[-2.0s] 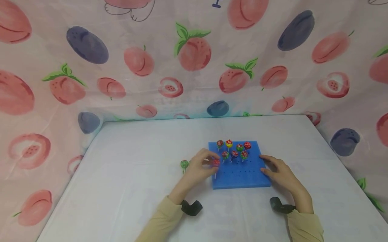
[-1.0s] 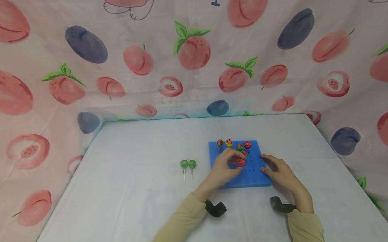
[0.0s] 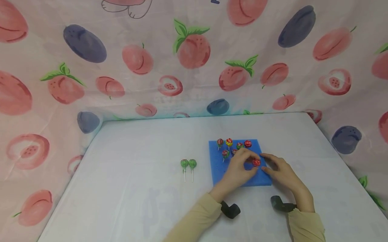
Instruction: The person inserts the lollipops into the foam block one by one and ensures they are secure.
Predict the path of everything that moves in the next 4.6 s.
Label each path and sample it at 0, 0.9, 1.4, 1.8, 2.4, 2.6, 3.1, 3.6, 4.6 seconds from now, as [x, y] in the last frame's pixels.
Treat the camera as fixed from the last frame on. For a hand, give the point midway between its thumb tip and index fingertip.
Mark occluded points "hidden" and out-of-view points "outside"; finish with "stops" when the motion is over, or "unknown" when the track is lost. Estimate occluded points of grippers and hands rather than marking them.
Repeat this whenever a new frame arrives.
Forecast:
left hand: [259, 163] [261, 163] [261, 164] [261, 165] [259, 166] [259, 165] [260, 166] [255, 164] [231, 164]

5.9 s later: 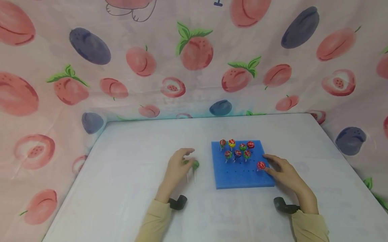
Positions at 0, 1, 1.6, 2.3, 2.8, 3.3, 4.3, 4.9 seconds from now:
green lollipop: [187, 163] [187, 164] [187, 164] [183, 159] [184, 157] [185, 157] [194, 160] [206, 163]
left hand: [195, 154] [190, 162] [189, 162] [186, 158] [186, 156] [188, 156] [197, 159] [210, 163]

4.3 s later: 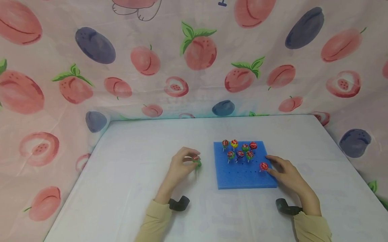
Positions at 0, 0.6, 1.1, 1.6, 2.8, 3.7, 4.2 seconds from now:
green lollipop: [196, 159] [208, 163] [225, 164] [238, 164] [253, 165] stops
left hand: [199, 159] [212, 163] [230, 166] [241, 166] [255, 167] stops

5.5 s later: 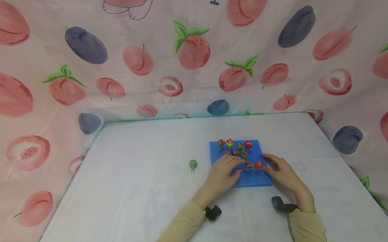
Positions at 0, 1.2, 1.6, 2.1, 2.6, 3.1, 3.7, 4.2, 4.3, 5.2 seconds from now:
green lollipop: [193, 164] [193, 164] [193, 164] [193, 164] [192, 163] [192, 163] [196, 162] [199, 162] [200, 162] [215, 161]
left hand: [244, 166] [210, 160] [202, 158] [196, 159] [196, 162] [195, 163] [198, 162] [200, 162] [202, 163] [218, 161]

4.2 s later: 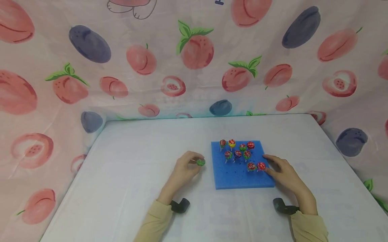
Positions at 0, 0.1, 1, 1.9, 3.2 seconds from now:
green lollipop: [201, 162] [202, 162] [217, 161] [226, 162] [227, 165]
left hand: [202, 163] [203, 163] [220, 162] [228, 163] [231, 167]

